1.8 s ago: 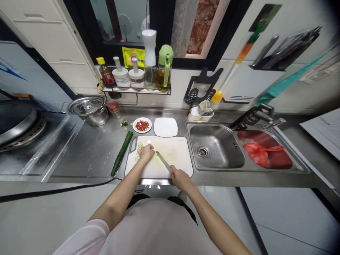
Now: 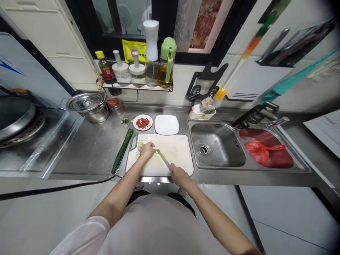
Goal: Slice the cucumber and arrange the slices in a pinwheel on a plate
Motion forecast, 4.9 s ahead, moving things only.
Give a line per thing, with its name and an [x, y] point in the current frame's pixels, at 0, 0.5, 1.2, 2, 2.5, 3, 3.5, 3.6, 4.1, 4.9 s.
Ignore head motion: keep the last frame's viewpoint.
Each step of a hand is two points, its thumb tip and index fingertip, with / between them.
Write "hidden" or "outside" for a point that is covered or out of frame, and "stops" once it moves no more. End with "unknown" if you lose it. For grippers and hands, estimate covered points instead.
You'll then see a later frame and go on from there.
kitchen knife with black handle: [166, 161] [166, 163] [166, 162] [166, 163] [171, 169] [170, 167] [166, 163] [167, 163] [188, 153] [185, 148]
thin cucumber slice: [157, 152] [157, 152] [157, 152] [157, 152] [158, 152] [150, 153] [138, 157] [138, 157] [138, 157] hidden
left hand: [155, 149]/[154, 147] [155, 153]/[155, 150] [155, 153]/[155, 150] [154, 153]/[155, 150] [154, 152]/[155, 150] [149, 154]/[147, 153] [135, 159]/[135, 157] [134, 159]/[135, 157] [134, 159]/[135, 157] [149, 155]/[150, 153]
right hand: [174, 172]/[171, 170] [175, 174]/[172, 172] [174, 173]/[171, 171] [174, 173]/[172, 171] [179, 178]/[177, 178] [179, 175]/[177, 176] [176, 171]/[175, 172] [176, 170]/[175, 171] [189, 156]/[187, 158] [189, 156]/[191, 156]

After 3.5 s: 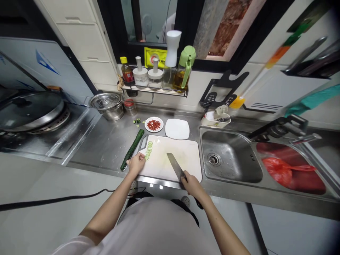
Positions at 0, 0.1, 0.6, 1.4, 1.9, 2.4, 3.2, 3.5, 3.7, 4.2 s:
kitchen knife with black handle: [176, 167] [177, 167] [199, 160] [196, 154] stops
white square plate: [177, 129] [177, 129] [177, 129] [177, 129] [177, 129] [179, 129] [178, 137] [173, 151] [171, 154] [171, 154]
left hand: [144, 159]/[144, 157] [143, 159]/[144, 157] [143, 159]/[144, 158] [158, 157]/[159, 156] [168, 139]/[164, 134] [166, 136]/[167, 133] [163, 145]/[163, 141] [157, 159]/[158, 154] [154, 163]/[156, 158] [154, 162]/[155, 157]
right hand: [183, 177]/[182, 178] [183, 177]/[182, 177] [198, 164]/[196, 165] [198, 164]/[201, 164] [198, 151]/[200, 151] [191, 135]/[190, 134] [191, 143]/[191, 143] unknown

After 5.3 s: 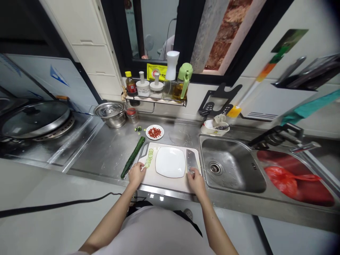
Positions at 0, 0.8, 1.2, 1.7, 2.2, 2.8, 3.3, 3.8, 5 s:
thin cucumber slice: [147, 166] [167, 160] [170, 158] [174, 155] [174, 153] [172, 152] stops
left hand: [144, 168]/[143, 167] [163, 161]/[160, 159] [168, 158]/[164, 158] [171, 154]/[169, 158] [171, 154]/[170, 156] [170, 153]/[169, 155] [168, 153]/[168, 153] [168, 152]/[168, 152] [169, 151]/[169, 150]
right hand: [190, 173]/[190, 169] [172, 159]/[169, 157] [171, 158]/[169, 159] [174, 157]/[171, 156] stops

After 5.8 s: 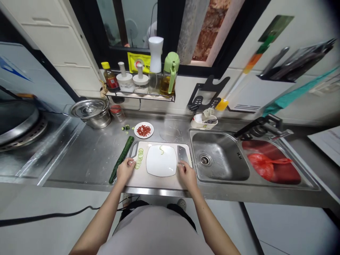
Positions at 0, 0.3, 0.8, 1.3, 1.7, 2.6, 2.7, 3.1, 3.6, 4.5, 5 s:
thin cucumber slice: [137, 166] [137, 165] [143, 164] [158, 156] [161, 154] [161, 155] [161, 156] [161, 155] [161, 155] [162, 151] [162, 150]
left hand: [134, 162]/[133, 161] [136, 166]/[133, 165] [145, 163]/[141, 163] [158, 157]/[154, 155] [160, 152]/[161, 157] [160, 154]/[159, 155] [160, 154]/[159, 155] [161, 154]/[159, 156] [160, 154]/[159, 155] [160, 152]/[159, 149] [160, 151]/[160, 150]
right hand: [181, 165]/[179, 162] [181, 167]/[179, 165] [171, 166]/[169, 166] [161, 156]/[159, 157] [165, 156]/[161, 153] [164, 156]/[161, 157] [163, 156]/[161, 157] [163, 156]/[162, 158] [163, 155]/[163, 158] [166, 150]/[164, 151] [166, 149]/[164, 149]

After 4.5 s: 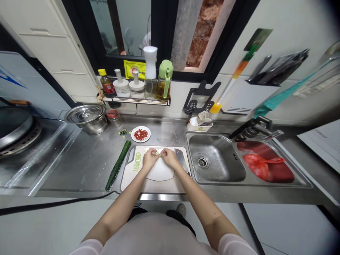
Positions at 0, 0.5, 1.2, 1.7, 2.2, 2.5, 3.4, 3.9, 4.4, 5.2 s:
left hand: [158, 156]/[156, 152] [157, 155]/[157, 153] [157, 154]/[157, 153] [158, 152]/[157, 153] [158, 152]/[157, 153] [158, 152]/[156, 153] [158, 152]/[157, 153] [157, 152]/[156, 152] [139, 157]/[139, 156] [134, 170]/[132, 169]
right hand: [163, 154]/[161, 154] [163, 152]/[161, 153] [162, 152]/[162, 151] [164, 152]/[165, 152] [163, 153]/[165, 154] [163, 154]/[164, 154] [163, 153]/[164, 155] [166, 154]/[167, 156] [172, 161]/[172, 163] [175, 167]/[174, 168]

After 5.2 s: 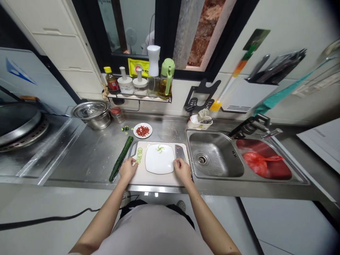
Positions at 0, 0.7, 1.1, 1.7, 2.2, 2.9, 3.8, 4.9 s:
thin cucumber slice: [137, 162] [157, 153] [158, 152] [160, 152] [160, 152] [163, 154] [168, 159] [170, 159]
left hand: [136, 163]/[135, 162] [156, 153]/[153, 152] [157, 150]/[154, 152] [160, 150]/[158, 153] [161, 152]/[158, 154] [164, 151]/[161, 153] [168, 158]/[167, 159] [167, 157]/[168, 157]
right hand: [176, 161]/[174, 163] [161, 152]/[159, 150] [162, 151]/[160, 152] [162, 153]/[160, 151] [162, 153]/[160, 153] [165, 152]/[164, 155] [170, 158]/[170, 160] [173, 161]/[170, 159]

